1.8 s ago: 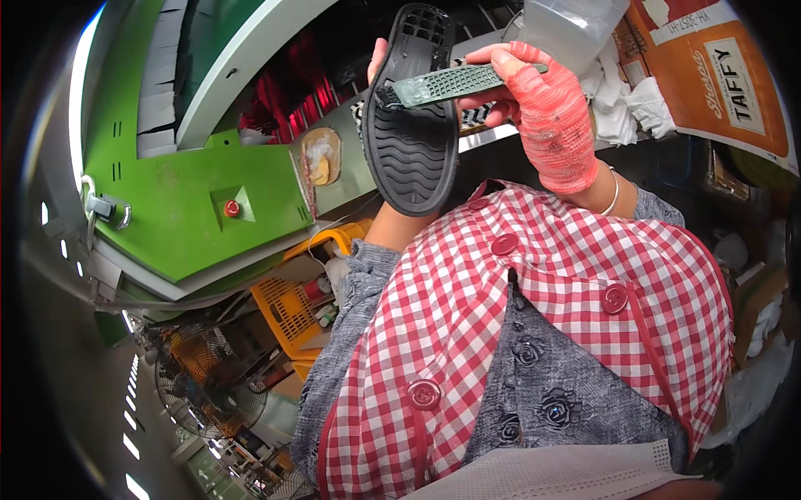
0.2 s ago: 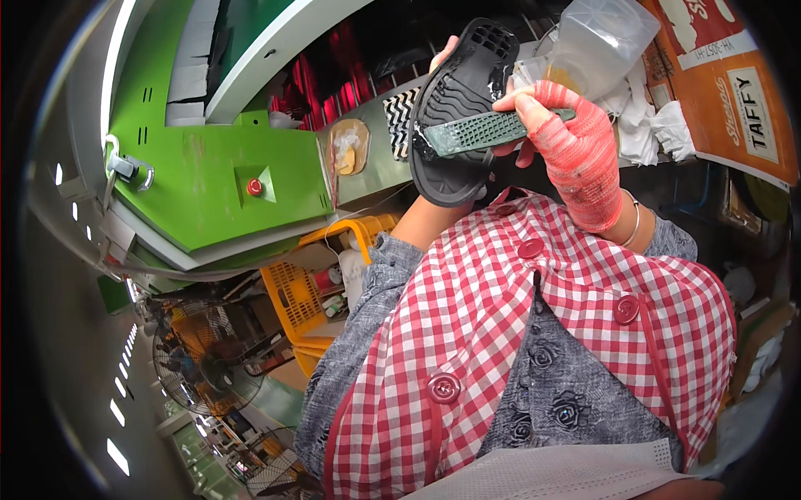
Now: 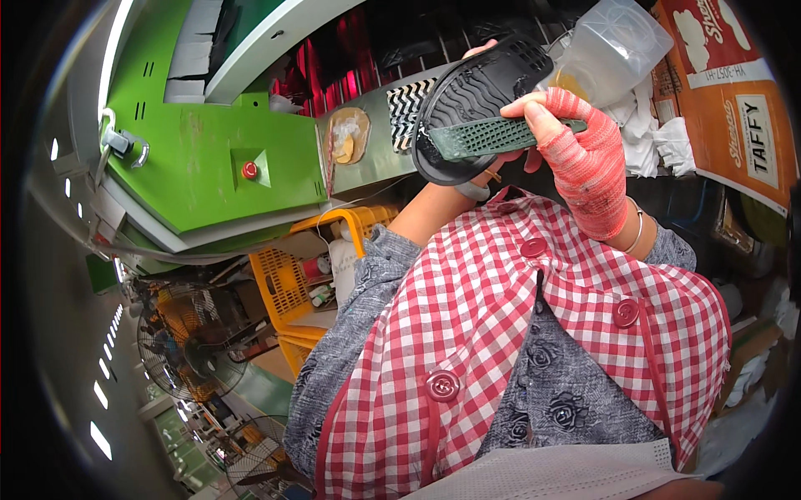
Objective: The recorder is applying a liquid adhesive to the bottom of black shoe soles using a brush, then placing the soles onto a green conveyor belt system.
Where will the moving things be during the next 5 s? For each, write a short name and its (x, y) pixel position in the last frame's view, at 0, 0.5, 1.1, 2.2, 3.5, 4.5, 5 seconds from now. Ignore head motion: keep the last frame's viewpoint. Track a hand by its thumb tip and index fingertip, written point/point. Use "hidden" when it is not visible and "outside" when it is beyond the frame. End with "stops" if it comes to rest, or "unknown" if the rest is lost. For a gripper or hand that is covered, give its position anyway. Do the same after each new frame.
green perforated brush: (494, 135) (490, 99) (512, 91) (551, 81) (536, 137) (586, 74) (595, 79)
black shoe sole: (478, 106) (505, 118) (523, 132) (487, 94) (508, 94) (520, 110) (497, 76)
left hand: (492, 70)/(500, 51) (560, 164)/(554, 127) (542, 190)/(558, 139) (443, 98)/(505, 101) (454, 76)/(521, 91) (451, 92)/(529, 116) (445, 71)/(505, 70)
right hand: (535, 106)/(511, 113) (521, 64)/(505, 72) (530, 53)/(520, 66) (577, 79)/(573, 73) (557, 114)/(546, 117) (600, 85)/(597, 72) (619, 83)/(628, 54)

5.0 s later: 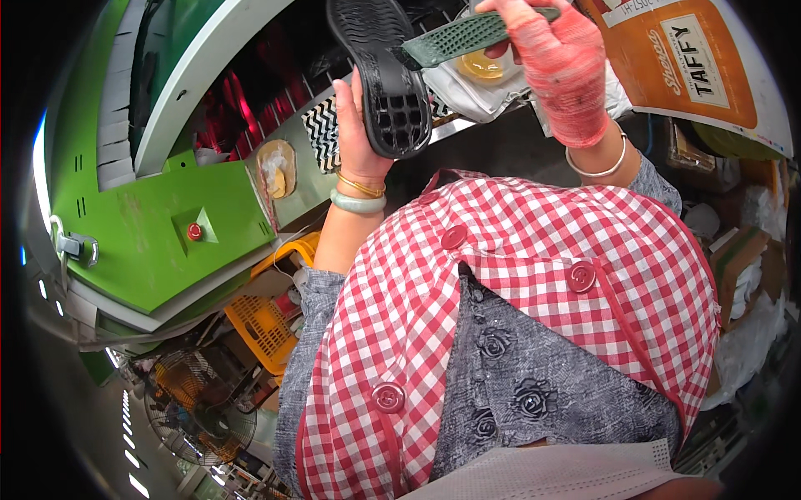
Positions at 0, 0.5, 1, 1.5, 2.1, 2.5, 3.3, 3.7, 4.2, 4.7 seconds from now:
green perforated brush: (469, 35) (445, 38) (441, 12) outside (534, 57) (528, 64) (524, 61) (513, 62) (464, 58) (440, 65)
black shoe sole: (383, 69) (352, 45) (350, 20) outside hidden hidden hidden hidden hidden hidden
black shoe sole: hidden hidden (136, 74) (136, 74) (146, 27) (266, 19) (405, 99) (401, 112) (391, 89) (396, 81)
left hand: (328, 83)/(391, 59) (298, 68)/(344, 24) (294, 46)/(326, 1) outside (155, 51)/(134, 76) (257, 34)/(266, 20) (382, 104)/(397, 84) (382, 116)/(396, 95) (337, 96)/(387, 75) (329, 89)/(389, 63)
right hand: (499, 29)/outside (463, 9)/(463, 17) outside outside (579, 63)/(563, 60) (541, 60)/(541, 62) (537, 56)/(535, 53) (531, 58)/(527, 54) (510, 34)/(491, 40) (478, 39)/(461, 45)

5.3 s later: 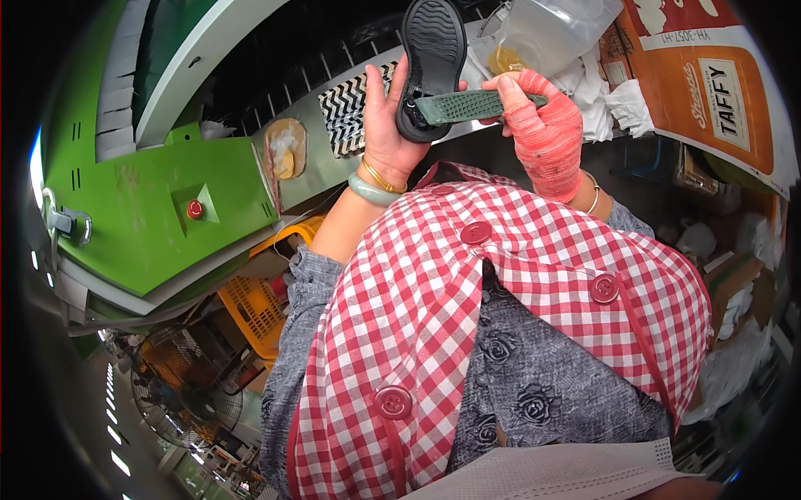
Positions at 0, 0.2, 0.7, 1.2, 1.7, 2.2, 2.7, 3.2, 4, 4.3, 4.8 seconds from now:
green perforated brush: (473, 106) (473, 109) (467, 110) (454, 109) (523, 97) (537, 68) (534, 75) (453, 80) (474, 53) (470, 64) (443, 94)
black shoe sole: (429, 70) (438, 76) (465, 126) (474, 144) (461, 127) (445, 92) (427, 105) (400, 94) (417, 92) (413, 93) (407, 79)
left hand: (363, 66)/(426, 49) (370, 66)/(437, 55) (410, 64)/(476, 89) (435, 72)/(480, 101) (441, 103)/(460, 111) (464, 118)/(454, 83) (443, 118)/(422, 84) (444, 90)/(391, 51) (441, 82)/(383, 48) (448, 92)/(388, 52) (446, 71)/(393, 32)
right hand: (502, 82)/(488, 88) (503, 84)/(489, 89) (485, 64)/(476, 80) (455, 56)/(445, 73) (546, 67)/(537, 79) (555, 60)/(552, 59) (565, 68)/(554, 68) (511, 57)/(478, 59) (523, 36)/(499, 34) (521, 40)/(497, 42) (489, 62)/(463, 69)

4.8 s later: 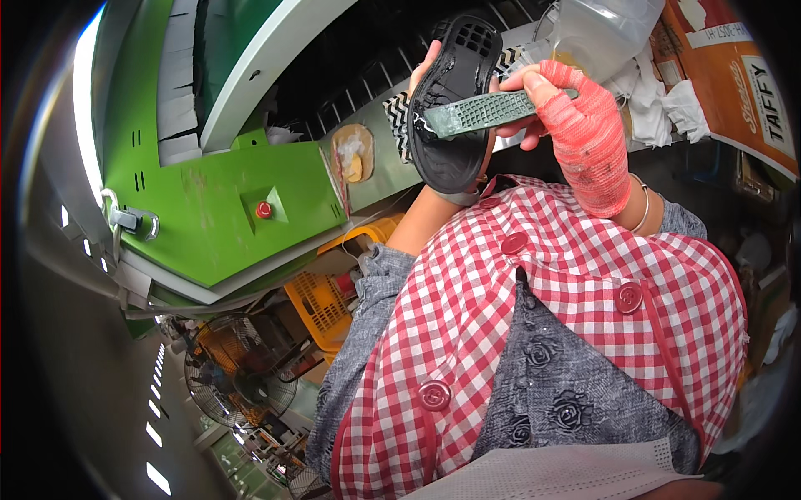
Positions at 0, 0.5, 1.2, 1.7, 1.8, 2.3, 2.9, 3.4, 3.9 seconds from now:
green perforated brush: (491, 110) (491, 132) (492, 94) (513, 99) (520, 101) (555, 91) (535, 85) (531, 105) (551, 35)
black shoe sole: (454, 104) (480, 106) (505, 132) (509, 137) (509, 138) (500, 110) (484, 95) (484, 83) (494, 92)
left hand: (494, 83)/(440, 46) (518, 113)/(494, 77) (531, 176)/(532, 114) (515, 178)/(534, 119) (514, 177)/(535, 118) (503, 128)/(520, 102) (441, 91)/(502, 95) (441, 83)/(490, 77) (450, 96)/(508, 96)
right hand: (530, 78)/(507, 85) (535, 104)/(511, 104) (512, 48)/(501, 64) (531, 53)/(523, 71) (540, 58)/(533, 72) (583, 47)/(572, 61) (568, 98)/(565, 81) (560, 81)/(544, 91) (588, 45)/(574, 42)

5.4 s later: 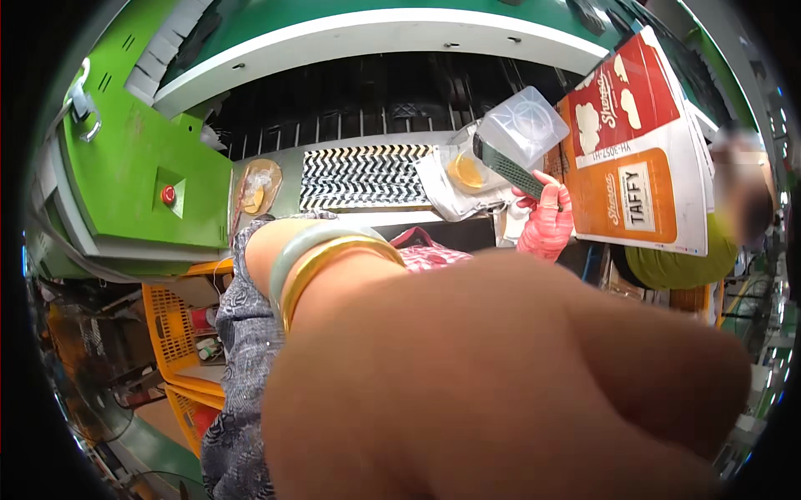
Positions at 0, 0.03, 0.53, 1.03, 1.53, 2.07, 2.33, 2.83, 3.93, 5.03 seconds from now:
green perforated brush: (511, 170) (508, 166) (491, 160) (453, 144) (467, 157) (478, 166) (462, 147) (474, 157) (487, 160) (471, 168)
black shoe sole: hidden hidden (196, 36) (196, 36) (196, 36) (196, 36) (196, 36) (212, 22) (366, 162) (362, 178)
left hand: (535, 256)/(544, 252) (540, 273)/(548, 267) (435, 212)/(465, 207) (275, 135)/(306, 128) outside outside outside (214, 37)/(201, 47) (351, 162)/(375, 162) (348, 174)/(363, 163)
right hand: (553, 183)/(536, 171) (551, 183)/(534, 171) (537, 169)/(519, 158) (497, 159)/(482, 148) (505, 183)/(495, 169) (507, 195)/(498, 182) (496, 168)/(485, 158) (511, 169)/(503, 166) (495, 160)/(501, 160) (489, 168)/(488, 167)

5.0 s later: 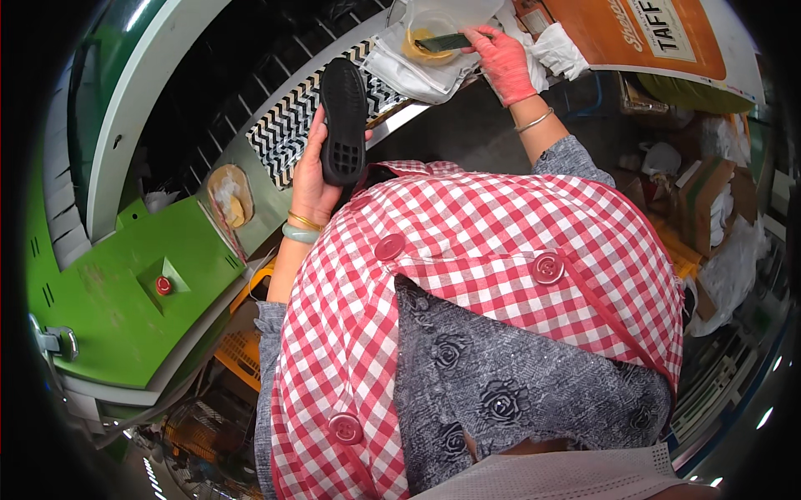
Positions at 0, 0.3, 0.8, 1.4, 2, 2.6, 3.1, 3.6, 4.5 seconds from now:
green perforated brush: (448, 43) (420, 50) (385, 62) (371, 102) (371, 114) (357, 104) (401, 101) (463, 34) (371, 72)
black shoe sole: (343, 121) (332, 113) (336, 96) (314, 79) (346, 99) (375, 128) (368, 132) (343, 76) (313, 99)
left hand: (323, 126)/(330, 103) (291, 121)/(324, 94) (278, 111)/(325, 73) (266, 95)/(312, 56) (286, 90)/(349, 72) (328, 69)/(384, 87) (334, 72)/(386, 110) (374, 98)/(356, 66) (354, 86)/(305, 56)
right hand: (468, 34)/(464, 33) (470, 31)/(456, 36) (421, 32)/(405, 42) (402, 65)/(387, 76) (395, 67)/(386, 81) (347, 56)/(352, 75) (400, 50)/(401, 66) (480, 21)/(473, 25) (438, 32)/(408, 44)

